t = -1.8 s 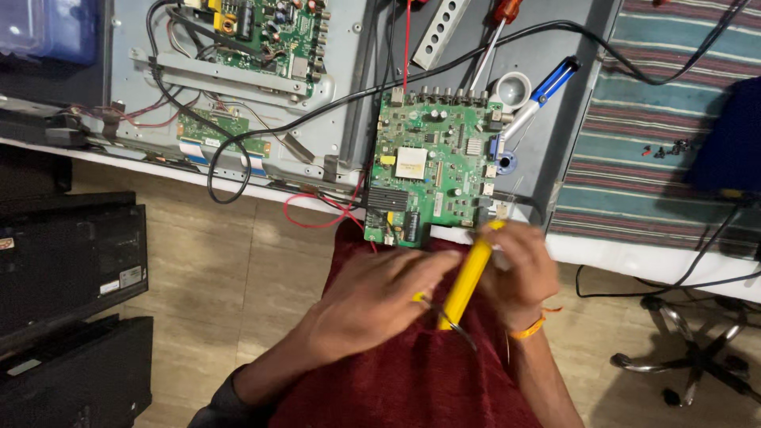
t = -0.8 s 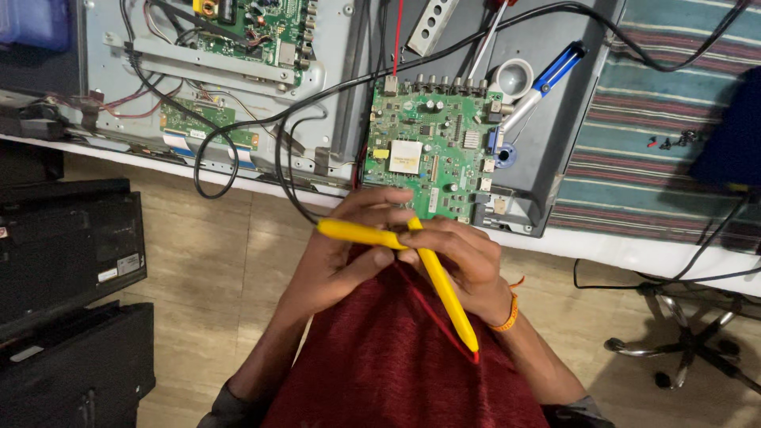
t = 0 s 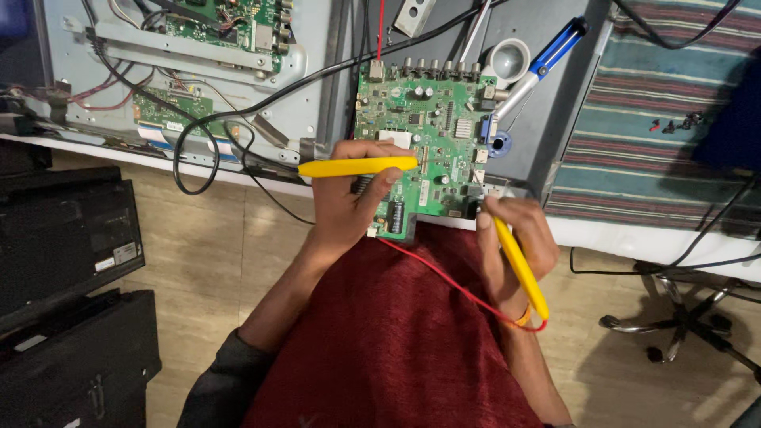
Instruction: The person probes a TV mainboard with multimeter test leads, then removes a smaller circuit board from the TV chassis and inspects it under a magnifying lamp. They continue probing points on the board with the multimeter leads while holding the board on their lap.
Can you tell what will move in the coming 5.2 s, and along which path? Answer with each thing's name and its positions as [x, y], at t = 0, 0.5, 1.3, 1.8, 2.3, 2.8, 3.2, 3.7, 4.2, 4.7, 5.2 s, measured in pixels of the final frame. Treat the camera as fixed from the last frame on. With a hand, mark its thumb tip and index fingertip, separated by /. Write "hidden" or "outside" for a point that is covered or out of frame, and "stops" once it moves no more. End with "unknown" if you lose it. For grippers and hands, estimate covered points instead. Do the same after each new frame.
yellow test probe with black lead: [357, 166] [380, 168] [375, 171] [375, 166] [377, 167] [381, 167] [388, 162] [390, 156] [381, 153] stops
yellow test probe with red lead: [520, 264] [502, 255] [519, 240] [538, 228] [534, 225] [533, 221] [536, 214] stops
left hand: [398, 170]/[385, 153] [415, 174]/[413, 155] [411, 173]/[410, 159] [410, 166]/[406, 154] [412, 166]/[410, 155] [415, 166]/[411, 155] [420, 164]/[414, 156] [421, 160]/[413, 146] stops
right hand: [485, 211]/[491, 202] [477, 205]/[486, 199] [477, 200]/[485, 200] [484, 196]/[489, 192] [480, 194]/[486, 189] [479, 193]/[484, 187] [485, 187]/[490, 181] stops

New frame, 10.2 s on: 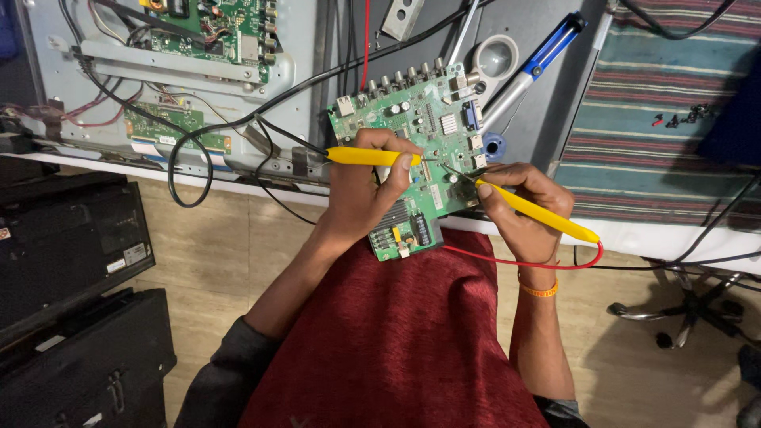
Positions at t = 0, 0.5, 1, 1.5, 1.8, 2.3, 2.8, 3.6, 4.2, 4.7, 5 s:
yellow test probe with black lead: [372, 157] [378, 166] [379, 167] [380, 166] stops
left hand: [408, 159]/[396, 147] [412, 167]/[413, 161] [413, 168]/[412, 162] [413, 166]/[412, 162] [414, 166]/[413, 163] [414, 165]/[413, 158] [419, 163]/[410, 151] [417, 165]/[414, 156] stops

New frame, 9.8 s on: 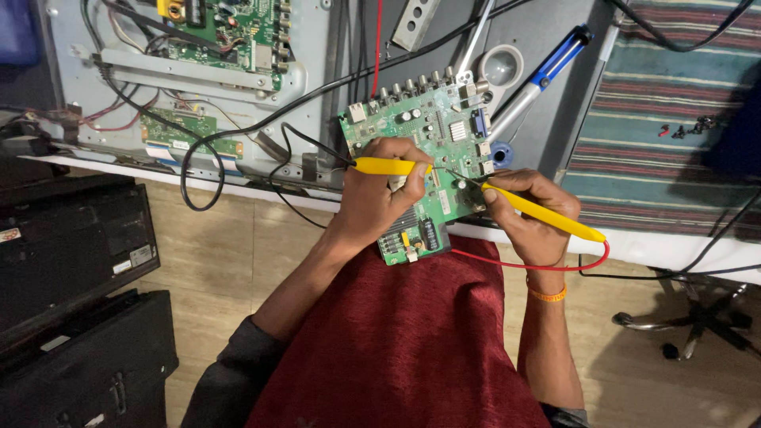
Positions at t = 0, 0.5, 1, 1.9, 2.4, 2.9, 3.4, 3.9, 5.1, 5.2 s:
yellow test probe with black lead: [392, 166] [394, 167] [395, 165] [338, 96] outside outside [372, 137] [380, 147] [384, 152] [385, 152]
yellow test probe with red lead: [543, 213] [545, 212] [547, 210] [550, 196] [547, 181] [542, 183] [539, 199] [539, 205] stops
left hand: [423, 169]/[421, 160] [425, 168]/[418, 156] [426, 169]/[417, 153] [371, 83]/[379, 80] outside outside [413, 144]/[411, 125] [420, 160]/[411, 145] [427, 163]/[418, 155] [426, 162]/[417, 154]
right hand: [492, 190]/[495, 182] [492, 191]/[497, 180] [494, 189]/[499, 181] [498, 176]/[501, 168] [497, 163]/[501, 154] [491, 164]/[496, 156] [489, 178]/[494, 171] [489, 183]/[492, 174] stops

